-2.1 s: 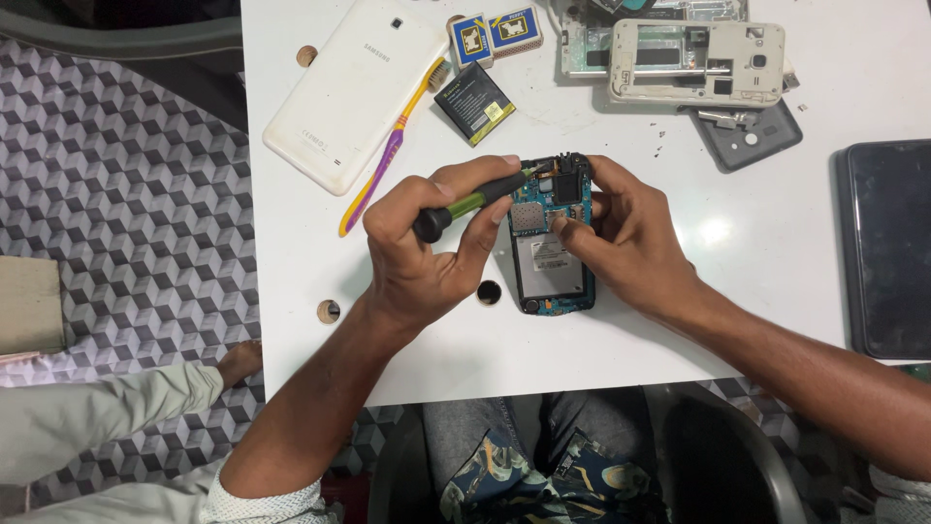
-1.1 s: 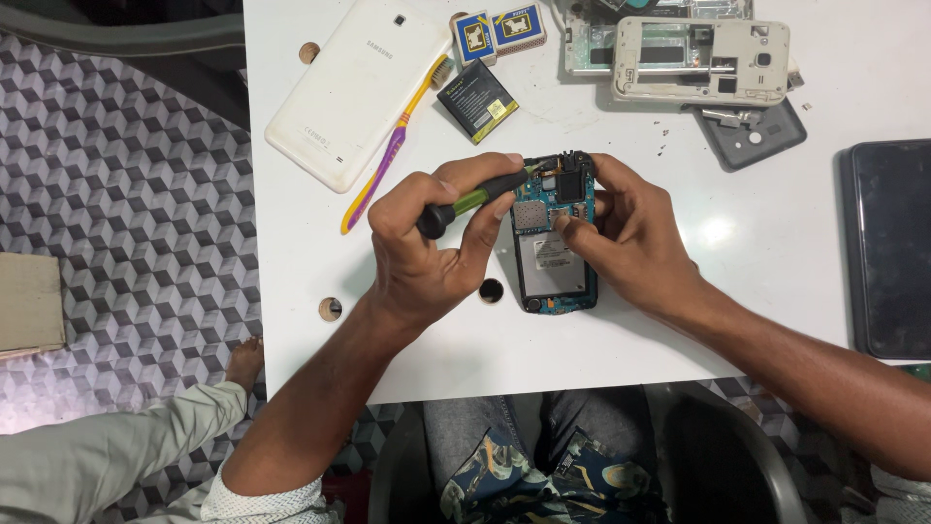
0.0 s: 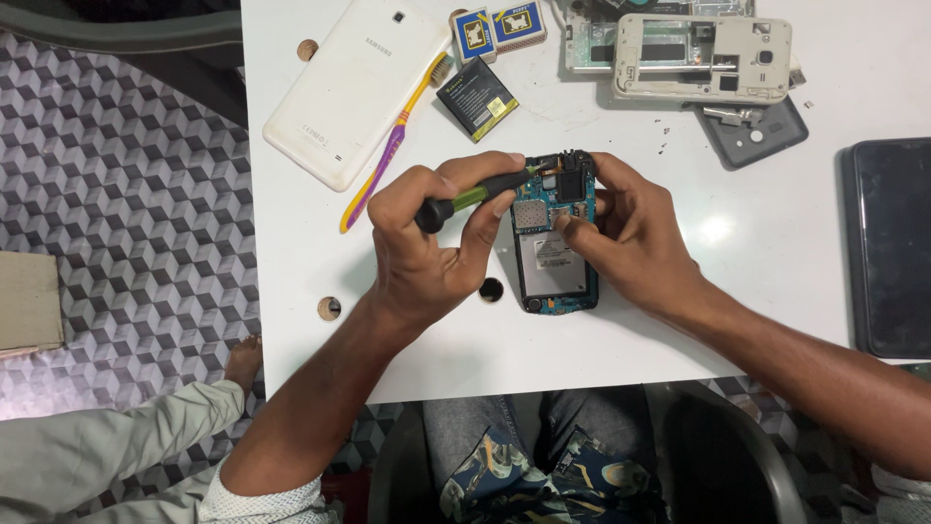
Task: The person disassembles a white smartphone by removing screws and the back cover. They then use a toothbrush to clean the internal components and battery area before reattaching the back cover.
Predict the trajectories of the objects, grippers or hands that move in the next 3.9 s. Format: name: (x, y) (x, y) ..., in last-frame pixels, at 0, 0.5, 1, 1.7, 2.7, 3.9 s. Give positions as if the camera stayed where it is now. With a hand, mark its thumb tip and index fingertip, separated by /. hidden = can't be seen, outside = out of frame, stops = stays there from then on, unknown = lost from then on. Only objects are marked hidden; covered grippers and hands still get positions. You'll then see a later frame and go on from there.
green and black screwdriver: (480, 192) (479, 189) (477, 186) (465, 185) (471, 185) (440, 205)
left hand: (506, 195)/(451, 189) (505, 194)/(448, 189) (505, 190)/(447, 181) (491, 189)/(431, 183) (498, 194)/(439, 182) (432, 138)/(411, 93)

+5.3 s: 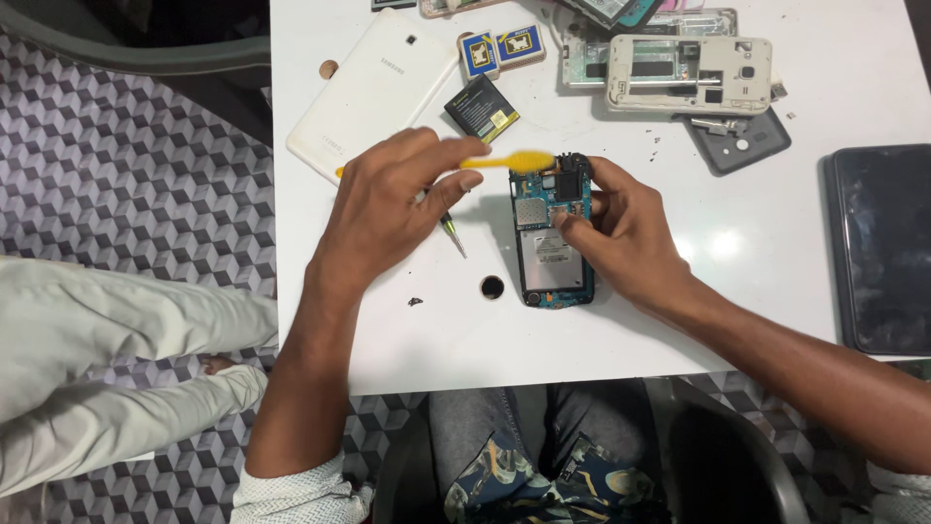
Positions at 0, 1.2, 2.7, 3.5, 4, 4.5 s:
yellow and purple toothbrush: (441, 166) (413, 156) (445, 171) (437, 178) (370, 141) (380, 167)
left hand: (478, 173)/(475, 147) (475, 161)/(463, 147) (488, 173)/(472, 159) (483, 179)/(465, 165) (382, 123)/(375, 108) (417, 149)/(394, 176)

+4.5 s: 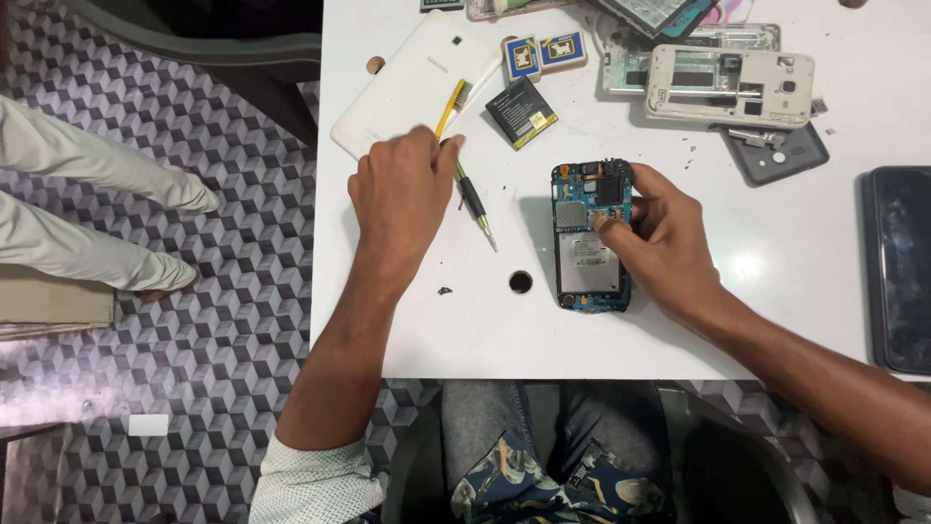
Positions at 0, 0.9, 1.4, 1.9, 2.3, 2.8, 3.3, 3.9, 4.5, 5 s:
green and black screwdriver: (467, 188) (449, 163) (482, 143) (512, 142) (500, 157) (510, 166) (514, 168) (519, 165) stops
opened smartphone with blue circuit board: (592, 236) (595, 277) (585, 274) (589, 262) (580, 262) stops
left hand: (457, 144)/(432, 169) (458, 128)/(454, 139) (468, 132)/(449, 79) (509, 181)/(465, 107) (515, 219)/(485, 149) (522, 226)/(499, 166) (522, 228)/(501, 174) stops
right hand: (599, 222)/(590, 183) (588, 269)/(580, 218) (560, 308)/(564, 223) (563, 294)/(560, 214) (557, 299)/(563, 215) (556, 304)/(565, 220) (554, 302)/(548, 225) (553, 301)/(548, 236) stops

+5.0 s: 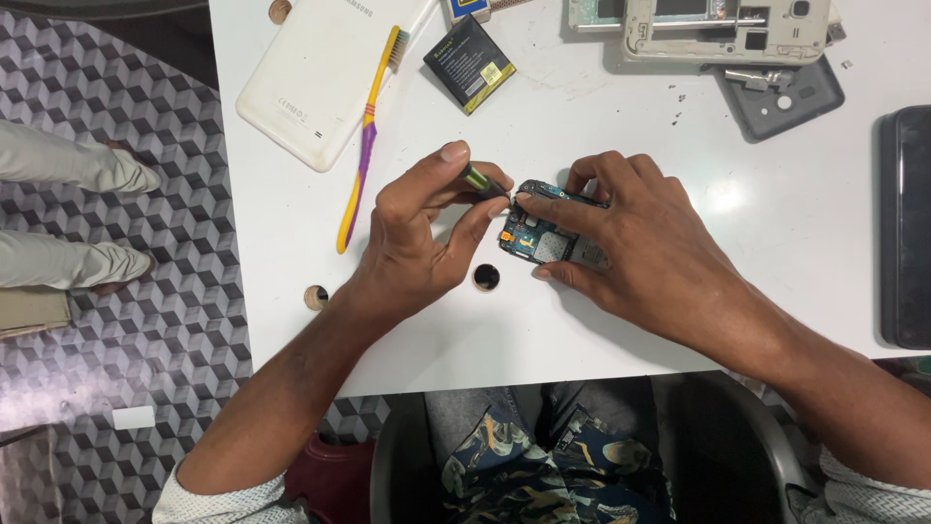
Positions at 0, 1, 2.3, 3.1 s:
green and black screwdriver: (483, 182) (485, 178) (463, 161) (456, 187)
left hand: (496, 206)/(458, 158) (495, 202)/(458, 153) (483, 189)/(439, 102) (498, 203)/(500, 178)
right hand: (539, 288)/(528, 205) (538, 285)/(530, 207) (539, 289)/(527, 209) (531, 280)/(548, 183)

